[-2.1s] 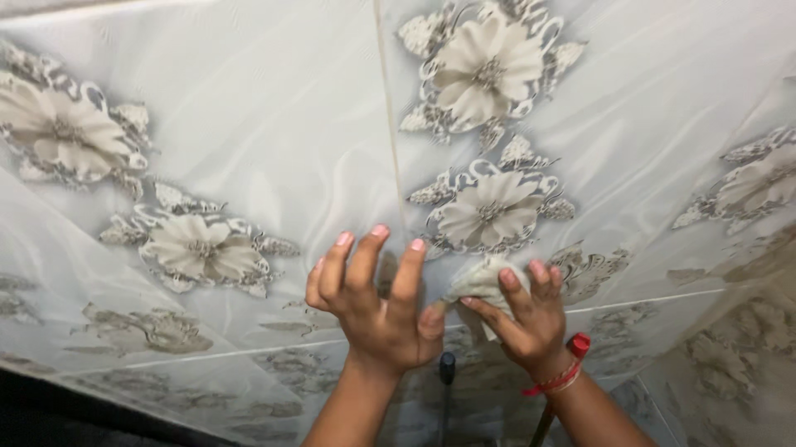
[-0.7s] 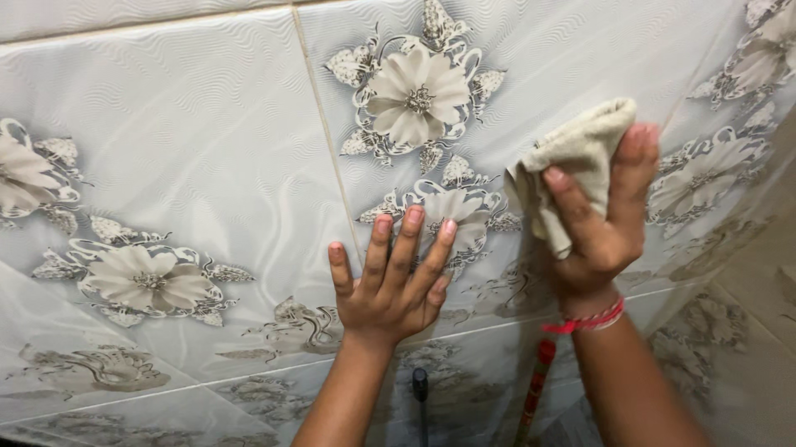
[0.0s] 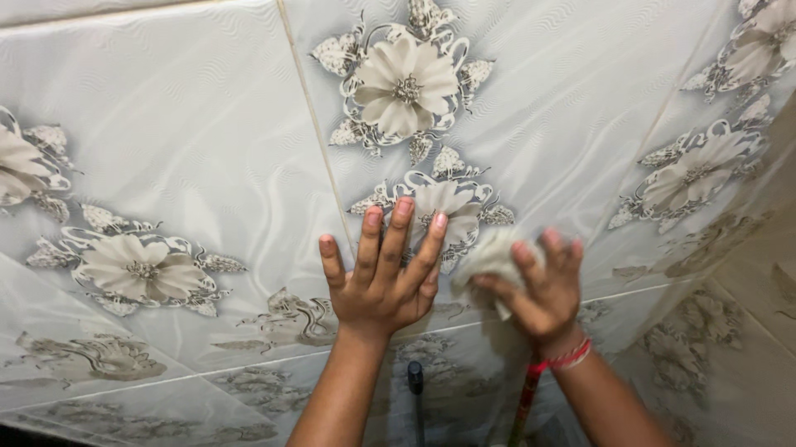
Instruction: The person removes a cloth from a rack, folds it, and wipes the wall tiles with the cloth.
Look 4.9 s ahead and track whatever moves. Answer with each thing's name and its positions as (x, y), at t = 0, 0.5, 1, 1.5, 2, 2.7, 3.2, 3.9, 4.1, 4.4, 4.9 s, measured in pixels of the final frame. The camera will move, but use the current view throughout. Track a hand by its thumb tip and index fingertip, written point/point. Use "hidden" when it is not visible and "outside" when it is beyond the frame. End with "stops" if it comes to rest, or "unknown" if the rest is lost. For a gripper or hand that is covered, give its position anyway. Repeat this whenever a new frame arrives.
folded off-white cloth: (494, 264) (556, 219) (550, 263) (606, 190) (560, 251) (558, 267) (630, 193) (499, 284) (569, 250) (587, 245) (507, 292)
left hand: (432, 261)/(441, 212) (445, 259)/(447, 212) (496, 272)/(501, 222) (492, 266)/(496, 219) (492, 265)/(496, 217) (492, 260)/(494, 213) (496, 266)/(498, 220) (446, 303)/(441, 258) (448, 304)/(443, 260) (457, 319)/(444, 262) (462, 325)/(446, 263)
right hand: (484, 275)/(475, 269) (526, 228)/(536, 213) (538, 279)/(531, 267) (561, 206)/(586, 182) (541, 265)/(543, 251) (545, 278)/(553, 257) (597, 210)/(617, 190) (498, 301)/(488, 290) (553, 259)/(565, 243) (573, 259)/(603, 233) (501, 304)/(491, 293)

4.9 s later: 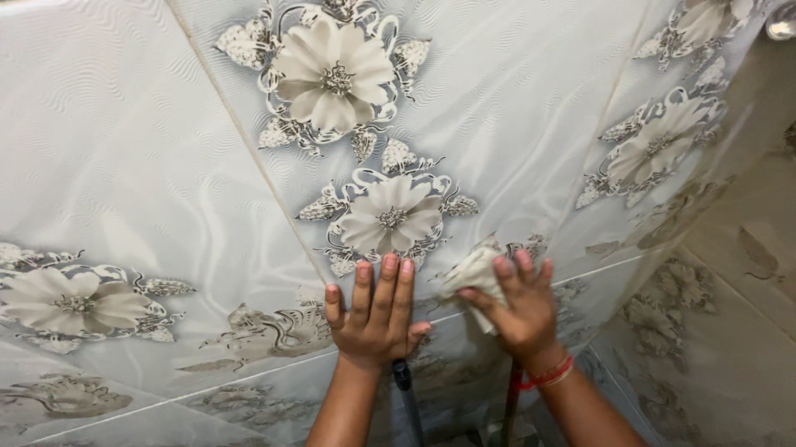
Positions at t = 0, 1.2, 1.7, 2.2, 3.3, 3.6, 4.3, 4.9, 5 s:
folded off-white cloth: (476, 279) (420, 288) (392, 295) (409, 303) (470, 275) (410, 304) (513, 268) (381, 329) (412, 317)
left hand: (427, 321)/(406, 257) (338, 363)/(327, 327) (338, 375)/(328, 335) (341, 370)/(328, 327) (340, 372)/(328, 330) (342, 375)/(329, 329) (345, 368)/(333, 324) (347, 363)/(335, 317) (348, 361)/(335, 315)
right hand: (473, 291)/(459, 282) (412, 297)/(400, 289) (378, 311)/(378, 296) (402, 304)/(398, 297) (460, 287)/(453, 276) (403, 317)/(407, 296) (497, 272)/(498, 261) (372, 348)/(359, 335) (408, 333)/(392, 323)

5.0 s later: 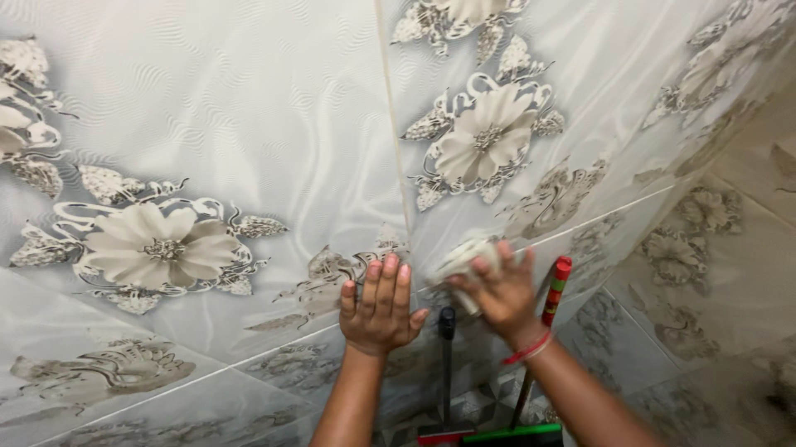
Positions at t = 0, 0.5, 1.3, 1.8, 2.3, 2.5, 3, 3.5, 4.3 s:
folded off-white cloth: (469, 264) (555, 226) (565, 220) (547, 304) (592, 303) (598, 304) (574, 319) (584, 343) (675, 221)
left hand: (422, 309)/(404, 264) (419, 299)/(404, 258) (415, 282)/(398, 251) (486, 300)/(471, 265) (545, 312)/(529, 297) (556, 315)/(554, 298) (573, 317)/(548, 301) (598, 318)/(580, 302) (579, 257)/(571, 214)
right hand: (464, 282)/(451, 272) (539, 244)/(552, 219) (557, 241)/(557, 221) (565, 312)/(546, 288) (606, 322)/(602, 289) (607, 324)/(604, 291) (618, 376)/(601, 300) (595, 332)/(591, 293) (664, 244)/(677, 175)

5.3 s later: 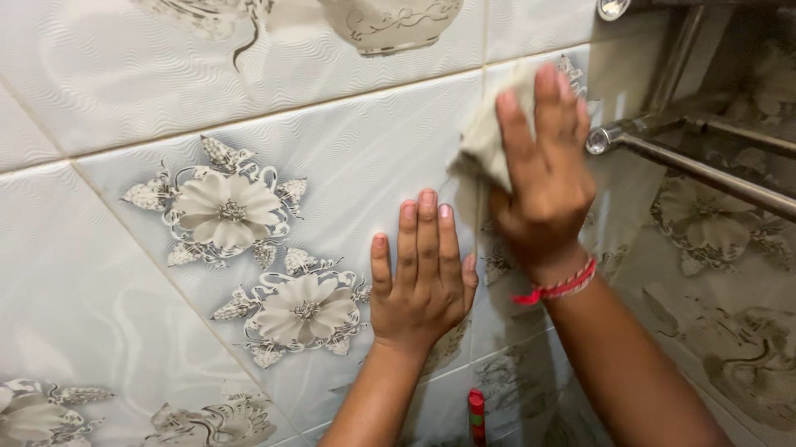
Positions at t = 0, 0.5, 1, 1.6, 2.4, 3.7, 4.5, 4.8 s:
folded off-white cloth: (507, 127) (501, 180) (528, 98) (493, 203) (494, 245) (509, 161) (496, 247) (505, 123)
left hand: (463, 251)/(440, 206) (453, 251)/(435, 205) (455, 252)/(436, 207) (472, 266)/(432, 208) (475, 266)/(433, 207) (473, 265)/(435, 209) (479, 274)/(431, 206) (471, 273)/(431, 209)
right hand: (458, 150)/(504, 86) (477, 196)/(511, 151) (542, 129)/(555, 55) (474, 221)/(499, 180) (479, 261)/(492, 229) (470, 182)/(501, 133) (476, 269)/(494, 233) (478, 134)/(508, 82)

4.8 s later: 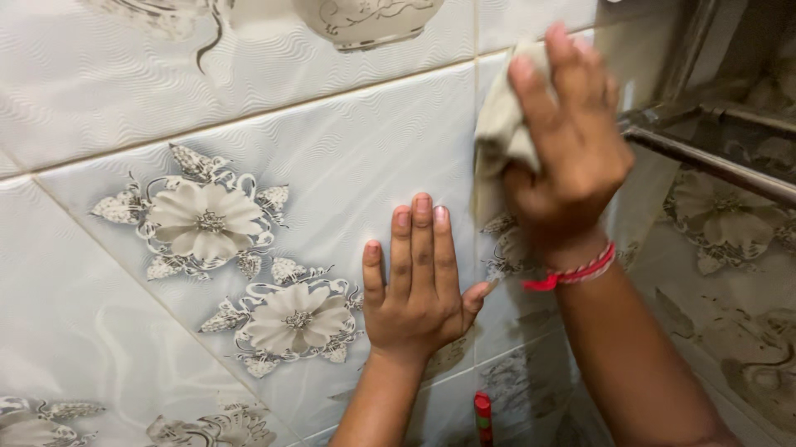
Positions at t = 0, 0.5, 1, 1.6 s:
folded off-white cloth: (516, 112) (519, 240) (518, 138) (519, 260)
left hand: (480, 277)/(434, 207) (485, 280)/(439, 207) (485, 281)/(438, 206) (498, 291)/(441, 211)
right hand: (485, 124)/(519, 64) (508, 248)/(528, 217) (493, 145)/(515, 102) (497, 288)/(513, 242)

